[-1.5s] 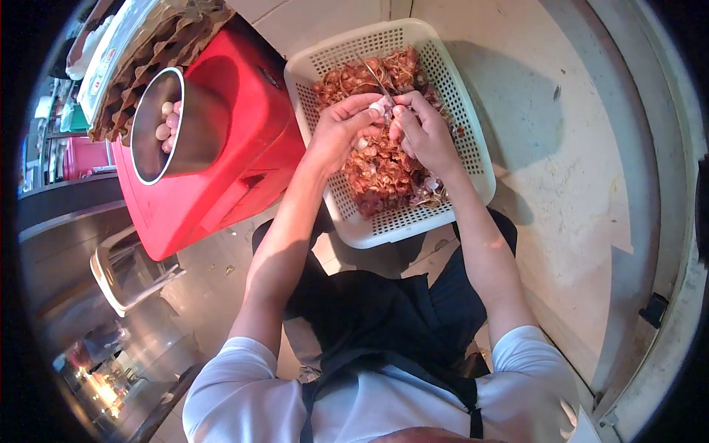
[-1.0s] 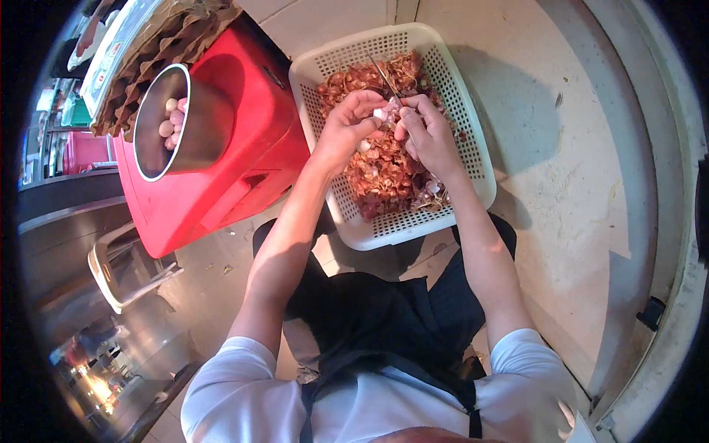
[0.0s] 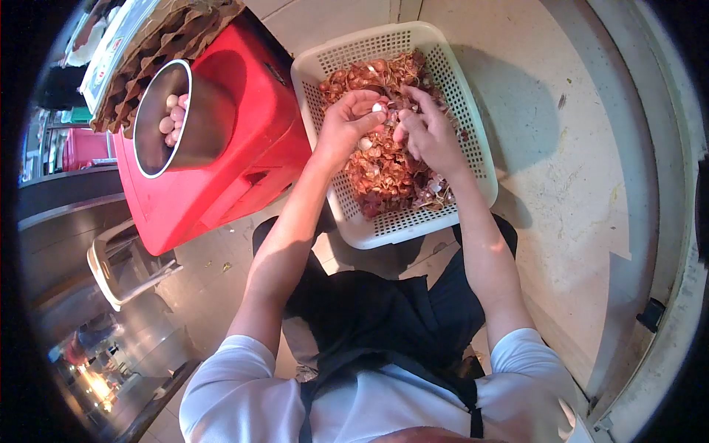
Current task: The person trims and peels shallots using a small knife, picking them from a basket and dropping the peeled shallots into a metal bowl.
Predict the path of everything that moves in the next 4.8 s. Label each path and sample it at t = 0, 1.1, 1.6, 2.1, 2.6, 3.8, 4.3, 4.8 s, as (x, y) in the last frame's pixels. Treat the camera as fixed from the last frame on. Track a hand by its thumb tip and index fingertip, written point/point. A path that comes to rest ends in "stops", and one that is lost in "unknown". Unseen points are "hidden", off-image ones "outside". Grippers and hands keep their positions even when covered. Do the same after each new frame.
small paring knife: (400, 94) (401, 93) (380, 102) (378, 100) (382, 97) (389, 95) (387, 96) (383, 97)
right hand: (404, 112)/(401, 99) (408, 110)/(406, 98) (394, 122)/(392, 101) (393, 123)/(393, 100) (398, 118)/(396, 104) stops

